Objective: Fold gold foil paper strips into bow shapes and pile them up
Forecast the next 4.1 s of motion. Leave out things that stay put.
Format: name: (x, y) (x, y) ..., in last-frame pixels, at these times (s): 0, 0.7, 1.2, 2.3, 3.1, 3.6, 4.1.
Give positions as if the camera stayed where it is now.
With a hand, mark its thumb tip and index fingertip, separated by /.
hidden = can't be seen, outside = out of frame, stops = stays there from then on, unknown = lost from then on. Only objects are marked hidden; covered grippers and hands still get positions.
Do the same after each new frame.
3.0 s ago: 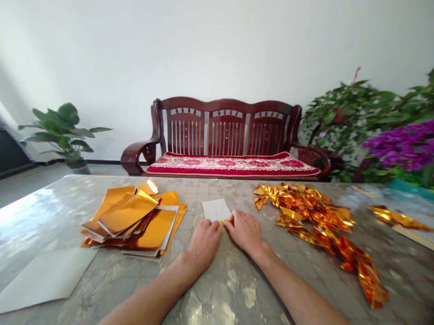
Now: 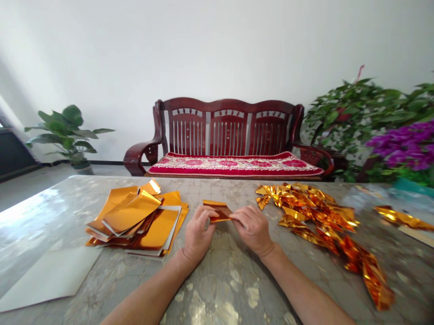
left hand: (214, 219)/(218, 216) (219, 227)/(218, 231) (214, 222)/(212, 229) (210, 224)/(207, 229) (209, 225)/(205, 232) (210, 224)/(205, 229) (211, 226)/(210, 222)
right hand: (233, 217)/(231, 218) (228, 230)/(228, 231) (230, 223)/(228, 226) (232, 223)/(233, 227) (232, 224)/(236, 229) stops

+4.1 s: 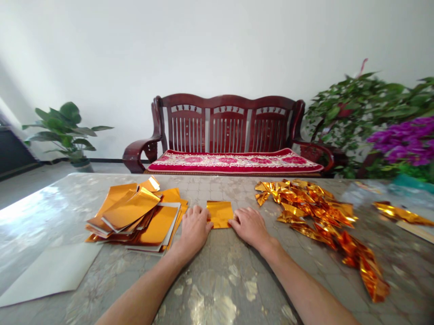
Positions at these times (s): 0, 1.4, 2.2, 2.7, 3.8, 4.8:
left hand: (210, 222)/(209, 218) (211, 235)/(213, 234) (221, 223)/(225, 213) (208, 218)/(217, 218) (213, 220)/(213, 224) (211, 220)/(212, 217)
right hand: (231, 220)/(237, 222) (243, 218)/(236, 220) (234, 213)/(232, 216) (230, 215)/(228, 217) (229, 219)/(229, 222) (230, 219)/(231, 220)

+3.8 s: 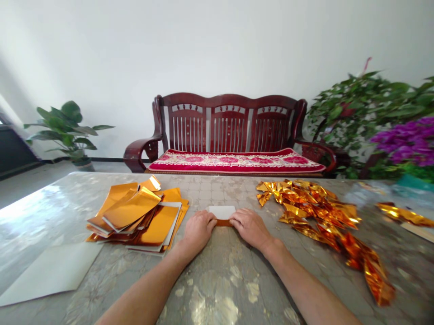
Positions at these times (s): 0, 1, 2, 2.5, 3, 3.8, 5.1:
left hand: (214, 220)/(214, 224) (213, 220)/(214, 217) (220, 233)/(223, 229) (213, 236)/(214, 234) (214, 221)/(215, 210) (211, 220)/(222, 214) (221, 223)/(222, 227)
right hand: (230, 220)/(230, 223) (232, 219)/(233, 220) (228, 220)/(230, 209) (237, 217)/(233, 212) (234, 224)/(224, 227) (230, 223)/(224, 222) (239, 227)/(233, 220)

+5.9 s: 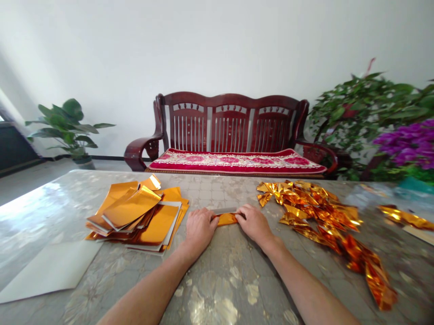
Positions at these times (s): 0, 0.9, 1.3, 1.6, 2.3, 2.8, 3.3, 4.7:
left hand: (217, 217)/(215, 221) (213, 216)/(210, 221) (212, 215)/(209, 220) (213, 215)/(209, 220) (214, 217)/(213, 214) (222, 225)/(227, 225) (225, 235)/(227, 224) (217, 224)/(219, 225)
right hand: (238, 214)/(236, 217) (239, 213)/(237, 217) (239, 214)/(237, 217) (239, 214)/(238, 217) (239, 214)/(239, 214) (238, 214)/(236, 216) (229, 215)/(236, 213) (227, 220)/(227, 223)

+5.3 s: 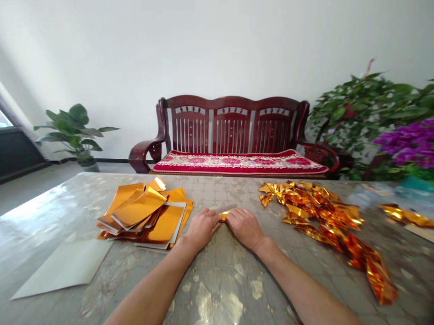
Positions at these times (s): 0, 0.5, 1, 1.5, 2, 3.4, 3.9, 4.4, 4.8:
left hand: (220, 222)/(221, 224) (215, 221)/(223, 221) (214, 220)/(221, 221) (213, 220)/(218, 221) (211, 219)/(217, 220) (213, 217)/(219, 216) (217, 217)/(221, 218) stops

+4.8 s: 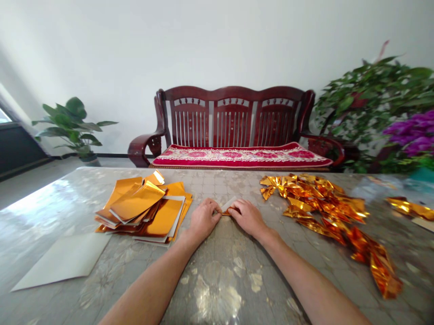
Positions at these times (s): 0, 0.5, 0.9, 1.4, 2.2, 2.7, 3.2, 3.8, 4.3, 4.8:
gold foil sheet with white backing: (226, 210) (225, 212) (225, 213) (226, 212) (227, 212) (228, 214) (228, 209) (230, 214) (231, 217) (232, 218)
left hand: (218, 213)/(220, 215) (218, 215)/(219, 218) (220, 214)/(219, 218) (219, 214)/(218, 218) (219, 214)/(217, 217) (223, 216)/(227, 214) (224, 224)/(229, 222) (234, 228)/(232, 231) (234, 232)/(232, 233) (235, 234)/(234, 236)
right hand: (230, 209)/(232, 214) (230, 210)/(232, 215) (230, 211)/(232, 216) (230, 211)/(232, 216) (233, 211)/(235, 215) (234, 211)/(235, 213) (232, 209)/(235, 211) (240, 209)/(237, 210) stops

